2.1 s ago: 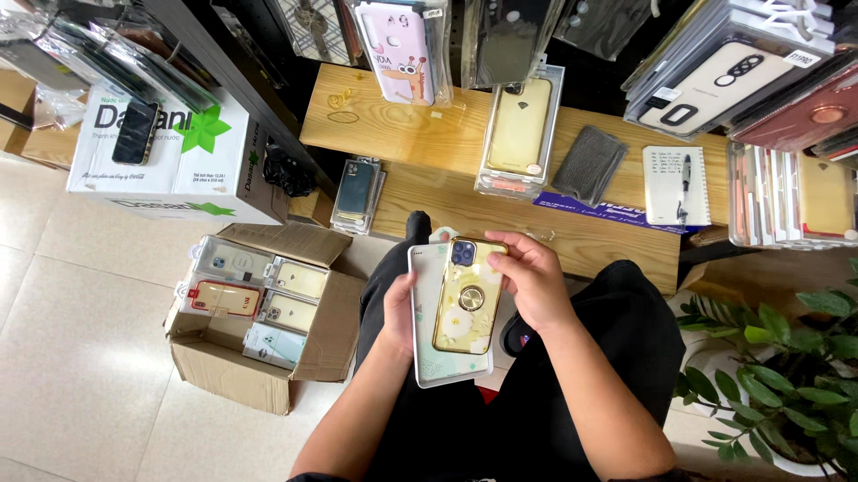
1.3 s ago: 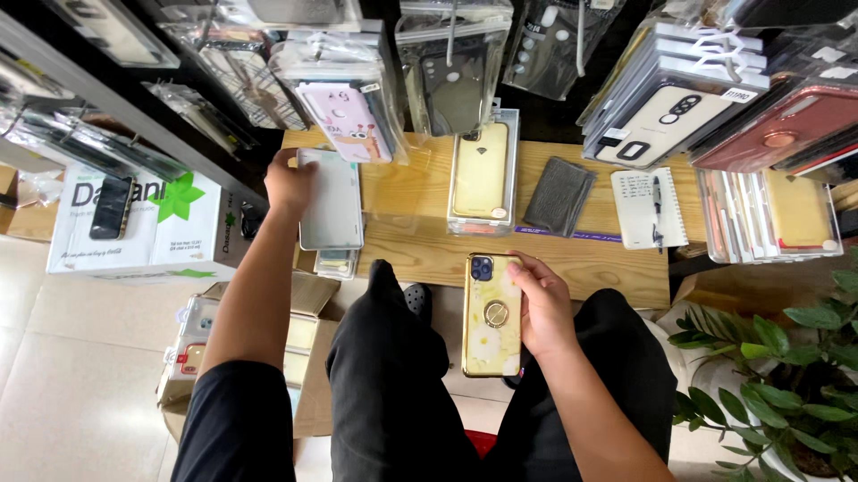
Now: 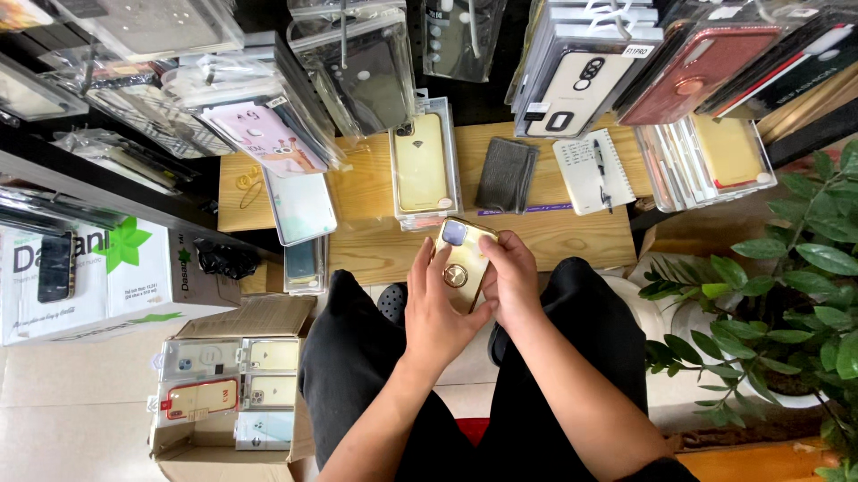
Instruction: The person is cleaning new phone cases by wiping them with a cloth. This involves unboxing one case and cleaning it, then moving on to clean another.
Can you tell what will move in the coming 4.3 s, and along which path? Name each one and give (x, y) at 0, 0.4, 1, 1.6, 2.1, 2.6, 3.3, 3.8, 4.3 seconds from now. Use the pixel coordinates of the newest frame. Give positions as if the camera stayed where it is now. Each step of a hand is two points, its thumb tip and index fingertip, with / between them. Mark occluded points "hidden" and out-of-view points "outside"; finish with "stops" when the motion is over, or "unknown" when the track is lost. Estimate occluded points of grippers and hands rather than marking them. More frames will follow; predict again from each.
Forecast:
gold-rimmed floral phone case: (460, 265) (427, 263) (439, 268) (434, 266) (419, 261) (397, 254) (404, 274) (324, 246) (326, 222)
white phone-shaped insert card: (460, 262) (435, 257) (448, 263) (464, 264) (467, 266) (473, 267) (500, 266) (350, 193) (350, 193)
left hand: (491, 307)/(446, 244) (441, 276)/(426, 244) (435, 282)/(435, 276) (426, 282)/(430, 251) (437, 288)/(414, 241) (413, 280)/(390, 238) (360, 276)/(417, 243) (320, 258)/(318, 224) (326, 213)/(315, 216)
right hand: (482, 235)/(487, 244) (455, 253)/(443, 244) (439, 270)/(467, 219) (491, 248)/(486, 245) (504, 252)/(499, 256) (524, 247)/(522, 247) (544, 236)/(546, 235) (538, 210)/(523, 201) (538, 205)/(525, 198)

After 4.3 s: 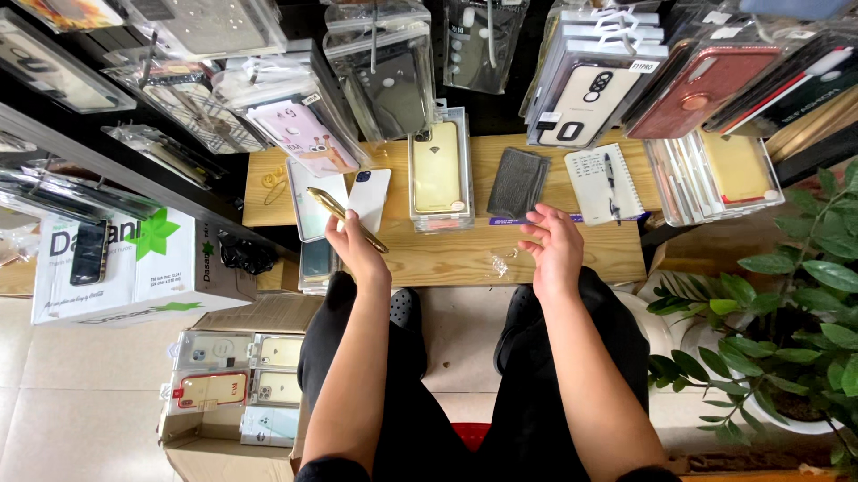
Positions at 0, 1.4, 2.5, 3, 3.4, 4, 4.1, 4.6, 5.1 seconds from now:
gold-rimmed floral phone case: (347, 221) (378, 254) (442, 365) (456, 429) (441, 411) (441, 403) (447, 412) (442, 420) (432, 431)
gray cleaning cloth: (517, 183) (518, 236) (540, 377) (447, 405) (431, 436) (472, 409) (436, 419) (426, 433) (412, 446)
left hand: (348, 212)/(337, 215) (345, 257)/(383, 231) (398, 341)/(467, 321) (438, 388)/(450, 326) (400, 392)/(433, 326) (404, 385)/(427, 316) (411, 387)/(432, 321) (405, 410)/(427, 332) (394, 399)/(428, 330)
right hand: (551, 213)/(539, 206) (515, 255)/(528, 249) (523, 364)/(549, 344) (435, 395)/(448, 412) (435, 442)/(432, 441) (472, 400)/(484, 403) (443, 402)/(454, 411) (433, 408)/(444, 429) (416, 435)/(427, 441)

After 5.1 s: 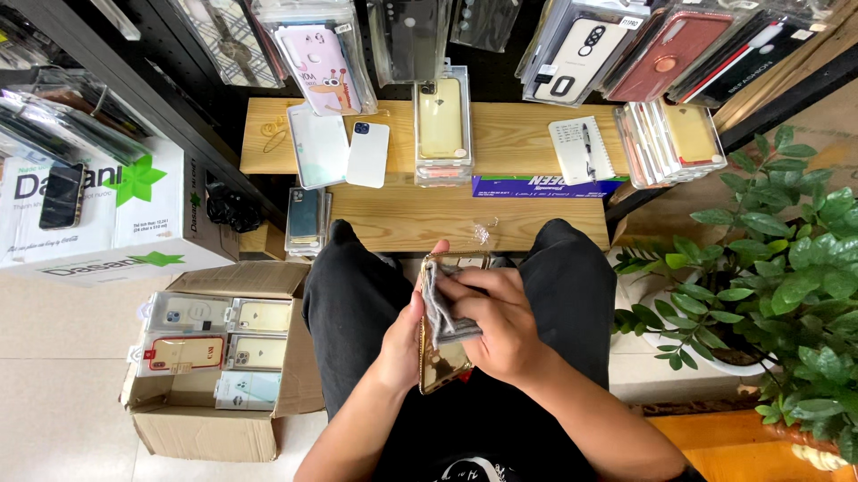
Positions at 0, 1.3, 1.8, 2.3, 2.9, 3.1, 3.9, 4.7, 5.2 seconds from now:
gold-rimmed floral phone case: (446, 328) (435, 293) (442, 321) (430, 294) (435, 309) (440, 315) (439, 311) (419, 294) (418, 297)
gray cleaning cloth: (449, 303) (438, 350) (441, 303) (435, 364) (481, 290) (452, 305) (482, 294) (418, 379) (442, 365)
left hand: (415, 296)/(441, 245) (396, 276)/(420, 229) (405, 281)/(437, 245) (378, 262)/(429, 229) (402, 289)/(426, 235) (411, 300)/(429, 243) (407, 291)/(427, 237) (381, 275)/(402, 226) (381, 287)/(392, 232)
right hand: (446, 305)/(453, 314) (451, 362)/(427, 347) (445, 299)/(433, 299) (439, 375)/(416, 370) (471, 303)/(469, 286) (447, 299)/(446, 288) (462, 299)/(470, 294) (422, 358)/(411, 362) (441, 349)/(425, 354)

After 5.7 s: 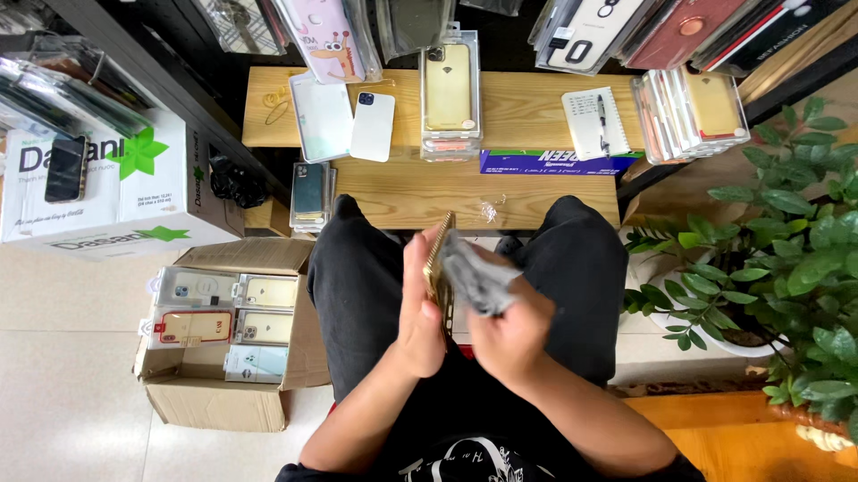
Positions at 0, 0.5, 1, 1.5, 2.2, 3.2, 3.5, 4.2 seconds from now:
gold-rimmed floral phone case: (440, 270) (407, 289) (473, 303) (450, 304) (413, 274) (444, 285) (423, 285) (410, 289)
gray cleaning cloth: (477, 276) (441, 316) (514, 296) (477, 316) (435, 295) (455, 254) (442, 289) (457, 339)
left hand: (420, 305)/(408, 233) (400, 344)/(366, 287) (483, 359)/(477, 310) (457, 365)/(449, 310) (392, 296)/(393, 232) (452, 320)/(428, 244) (425, 316)/(406, 241) (390, 323)/(383, 245)
right hand: (462, 282)/(467, 264) (441, 330)/(427, 303) (484, 303)/(490, 309) (437, 325)/(459, 321) (442, 300)/(417, 289) (452, 256)/(446, 239) (444, 286)/(435, 270) (449, 338)/(460, 340)

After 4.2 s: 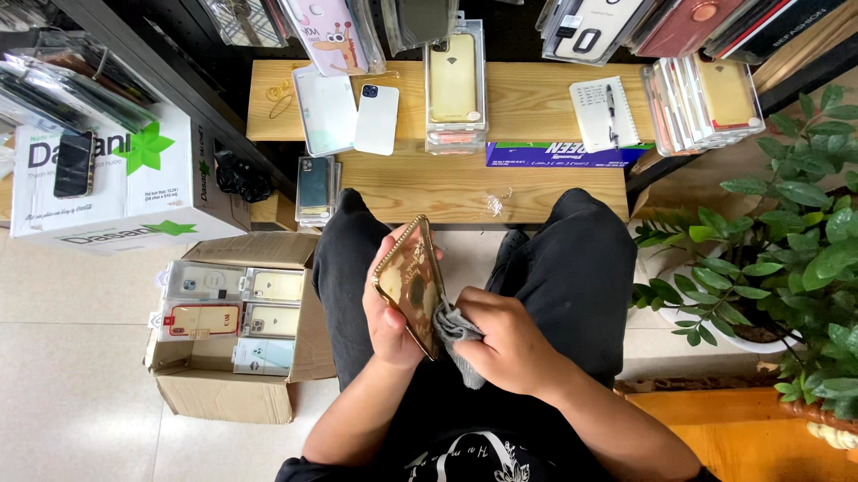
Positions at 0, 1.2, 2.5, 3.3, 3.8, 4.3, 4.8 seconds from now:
gold-rimmed floral phone case: (412, 285) (391, 283) (407, 276) (434, 266) (419, 261) (462, 261) (441, 259)
gray cleaning cloth: (460, 335) (485, 346) (434, 320) (434, 282) (466, 318) (512, 312) (532, 262)
left hand: (392, 319)/(385, 241) (351, 302)/(367, 225) (399, 326)/(388, 248) (402, 276)/(422, 212) (422, 254)/(392, 196) (449, 257)/(414, 204) (432, 273)/(421, 196)
right hand: (452, 334)/(463, 336) (492, 349)/(469, 336) (436, 334)/(424, 313) (427, 298)/(416, 284) (462, 311)/(452, 293) (494, 273)/(498, 260) (562, 214)/(554, 210)

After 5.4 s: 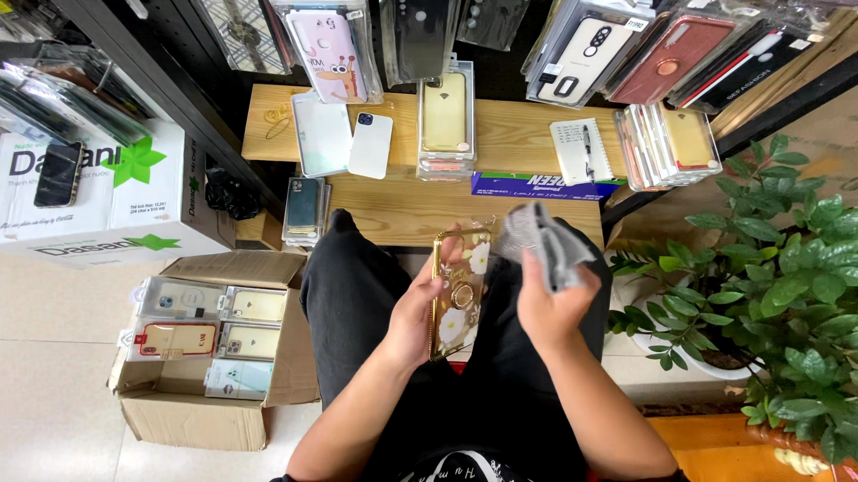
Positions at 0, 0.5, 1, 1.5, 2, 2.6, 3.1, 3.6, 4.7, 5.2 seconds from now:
gold-rimmed floral phone case: (459, 291) (426, 258) (429, 274) (437, 282) (447, 295) (460, 303) (425, 257) (407, 269) (424, 288) (402, 263)
gray cleaning cloth: (543, 245) (441, 299) (506, 290) (448, 265) (487, 255) (487, 253) (430, 299) (434, 349) (445, 255) (445, 310)
left hand: (441, 285)/(452, 232) (397, 265)/(414, 226) (401, 268)/(413, 222) (405, 261)/(429, 226) (434, 276)/(445, 236) (429, 274)/(439, 232) (388, 262)/(401, 216) (370, 255)/(377, 209) (387, 270)/(391, 223) (365, 247)/(367, 201)
right hand: (523, 239)/(533, 228) (425, 322)/(422, 293) (490, 286)/(500, 276) (443, 283)/(433, 263) (472, 259)/(477, 240) (474, 260)/(475, 233) (433, 331)/(401, 310) (438, 366)/(428, 345) (456, 248)/(455, 230) (453, 290)/(443, 281)

